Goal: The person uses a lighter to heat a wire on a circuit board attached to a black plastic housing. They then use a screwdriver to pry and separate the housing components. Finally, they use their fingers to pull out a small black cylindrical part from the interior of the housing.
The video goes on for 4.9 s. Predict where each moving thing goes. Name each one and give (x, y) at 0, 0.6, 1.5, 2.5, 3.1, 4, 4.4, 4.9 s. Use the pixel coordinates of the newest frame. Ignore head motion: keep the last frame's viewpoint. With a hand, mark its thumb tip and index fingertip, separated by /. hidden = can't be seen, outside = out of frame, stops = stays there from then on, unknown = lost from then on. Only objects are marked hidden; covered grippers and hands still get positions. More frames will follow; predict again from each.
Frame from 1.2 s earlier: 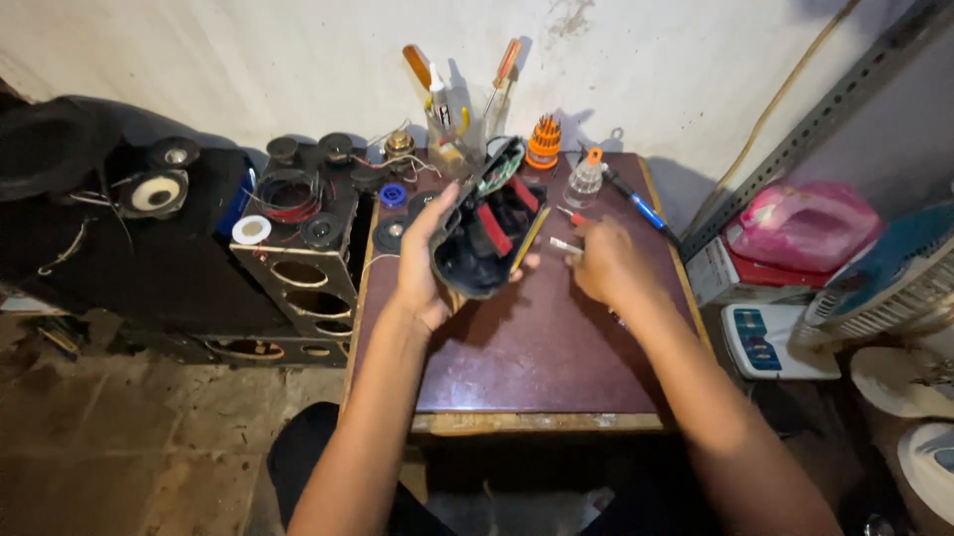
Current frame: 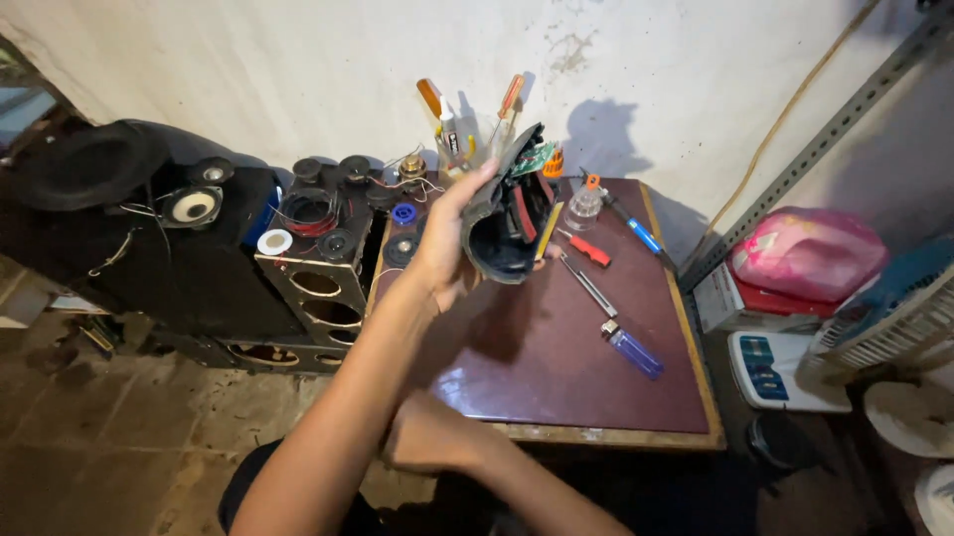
black plastic housing with circuit board: (510, 216) (499, 253) (481, 262) (469, 261) (476, 268) (491, 273) stops
small black cylindrical part: hidden hidden hidden (526, 223) (502, 250) stops
left hand: (494, 164)/(547, 178) (494, 207)/(503, 227) (508, 292)/(490, 213) (499, 294)/(476, 210) (506, 289)/(491, 223) (517, 288)/(504, 229) stops
right hand: (390, 434)/(361, 423) (513, 312)/(517, 300) (511, 318)/(514, 291) (546, 251)/(536, 223) (508, 257)/(501, 244) (511, 255)/(507, 252) stops

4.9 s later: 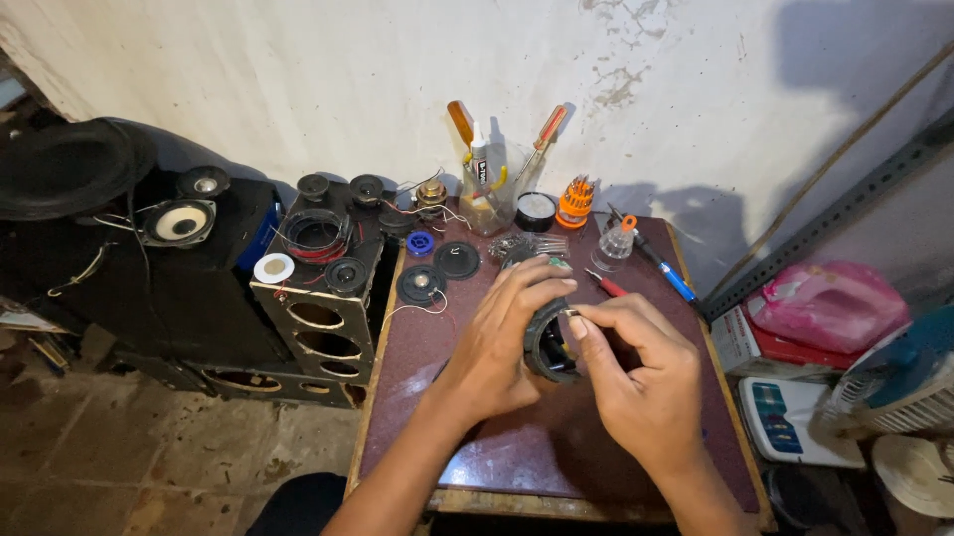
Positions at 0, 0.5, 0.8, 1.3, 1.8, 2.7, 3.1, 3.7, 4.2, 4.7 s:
left hand: (571, 350)/(571, 289) (581, 358)/(564, 280) (572, 350)/(567, 284) (579, 351)/(572, 289) (583, 354)/(583, 292) (581, 351)/(578, 289) (584, 353)/(582, 290) (579, 349)/(579, 288) (589, 357)/(573, 284) (588, 356)/(576, 285)

